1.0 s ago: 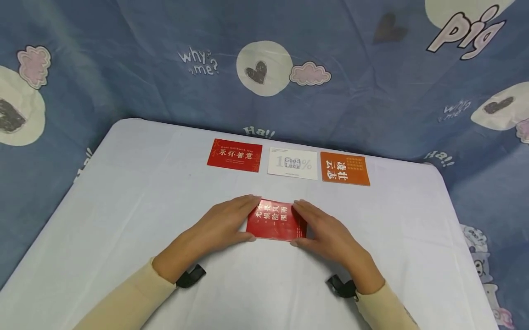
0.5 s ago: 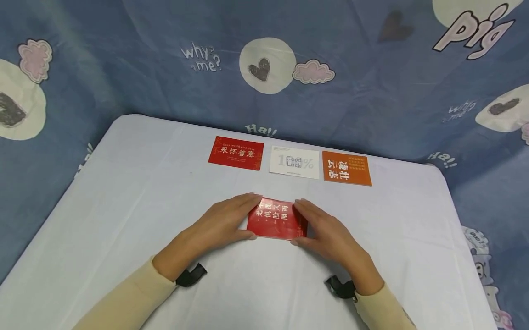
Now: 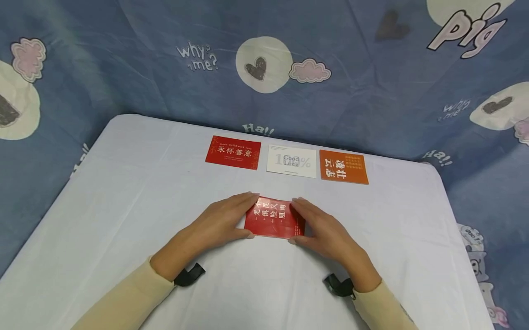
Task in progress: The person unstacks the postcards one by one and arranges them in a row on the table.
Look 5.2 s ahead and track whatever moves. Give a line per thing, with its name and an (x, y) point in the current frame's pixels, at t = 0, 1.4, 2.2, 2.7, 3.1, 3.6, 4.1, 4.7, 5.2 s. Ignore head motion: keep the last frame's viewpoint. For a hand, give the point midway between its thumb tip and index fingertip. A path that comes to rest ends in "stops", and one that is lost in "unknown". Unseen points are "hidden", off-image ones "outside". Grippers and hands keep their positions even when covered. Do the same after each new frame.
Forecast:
red postcard with bold white Chinese characters: (274, 218) (260, 203) (225, 188) (215, 183) (219, 184) stops
left hand: (248, 216) (232, 201) (200, 187) (191, 182) (194, 184) (196, 184) (196, 184) (222, 193) (253, 218)
right hand: (283, 222) (273, 208) (236, 193) (225, 189) (228, 190) (230, 191) (231, 191) (243, 198) (263, 220)

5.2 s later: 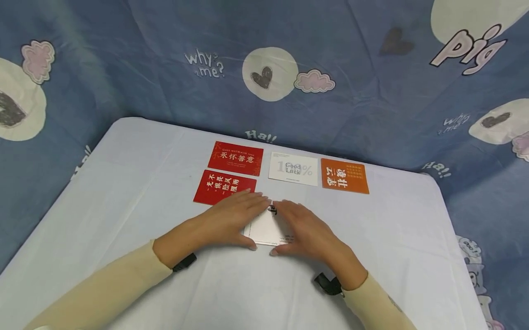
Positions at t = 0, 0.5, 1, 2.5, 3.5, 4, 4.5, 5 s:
white postcard with green calligraphy: (273, 226) (274, 228) (274, 228) (276, 227) (277, 235) (276, 241) (275, 246) (276, 246)
left hand: (255, 225) (257, 226) (258, 228) (256, 228) (256, 236) (256, 241) (255, 247) (256, 246)
right hand: (264, 227) (274, 229) (276, 228) (278, 229) (277, 236) (276, 242) (276, 247) (277, 247)

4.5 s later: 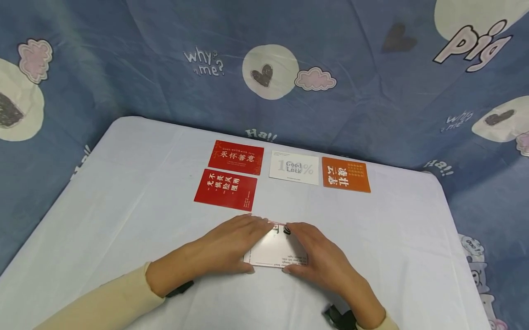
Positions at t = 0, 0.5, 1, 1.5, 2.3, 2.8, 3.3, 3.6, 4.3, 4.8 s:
white postcard with green calligraphy: (276, 246) (277, 246) (283, 232) (289, 213) (292, 201) stops
left hand: (256, 247) (257, 246) (261, 231) (267, 212) (273, 200) (272, 202) (271, 205) (268, 207) (248, 253) (247, 248)
right hand: (277, 247) (278, 247) (286, 234) (292, 215) (292, 203) (292, 205) (293, 205) (294, 210) (288, 249) (287, 250)

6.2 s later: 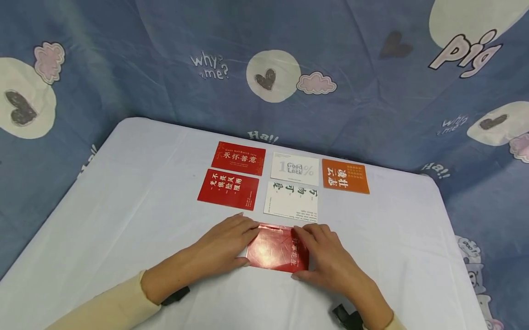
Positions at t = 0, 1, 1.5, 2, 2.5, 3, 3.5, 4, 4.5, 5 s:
red postcard with faint grid pattern and small lettering: (278, 249) (279, 255) (280, 265) (281, 264) (283, 264) (279, 256) (281, 250) (299, 246) (323, 234) (346, 224)
left hand: (248, 245) (245, 245) (246, 245) (249, 244) (260, 251) (258, 247) (259, 245) (273, 241) (297, 232) (319, 221)
right hand: (285, 250) (280, 257) (278, 264) (279, 245) (280, 235) (275, 251) (285, 254) (301, 247) (324, 238) (347, 226)

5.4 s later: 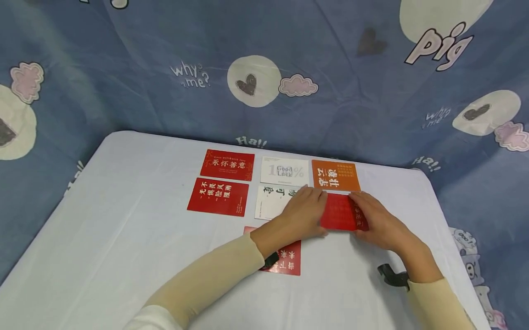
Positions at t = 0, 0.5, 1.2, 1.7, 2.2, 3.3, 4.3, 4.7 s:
glossy red postcard with two lines of white characters: (280, 257) (280, 257) (280, 257) (280, 257) (269, 248) (266, 254) (263, 252) (257, 251)
left hand: (318, 213) (318, 210) (312, 211) (266, 230) (245, 246) (242, 250) stops
right hand: (343, 214) (340, 214) (342, 216) (311, 236) (284, 254) (279, 254) (279, 263) (275, 260)

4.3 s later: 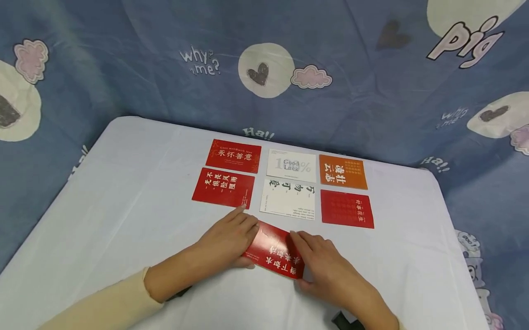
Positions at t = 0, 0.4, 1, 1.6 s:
glossy red postcard with two lines of white characters: (274, 250) (268, 250) (233, 237) (206, 231)
left hand: (249, 245) (246, 246) (212, 234) (189, 230)
right hand: (284, 259) (280, 256) (249, 247) (225, 240)

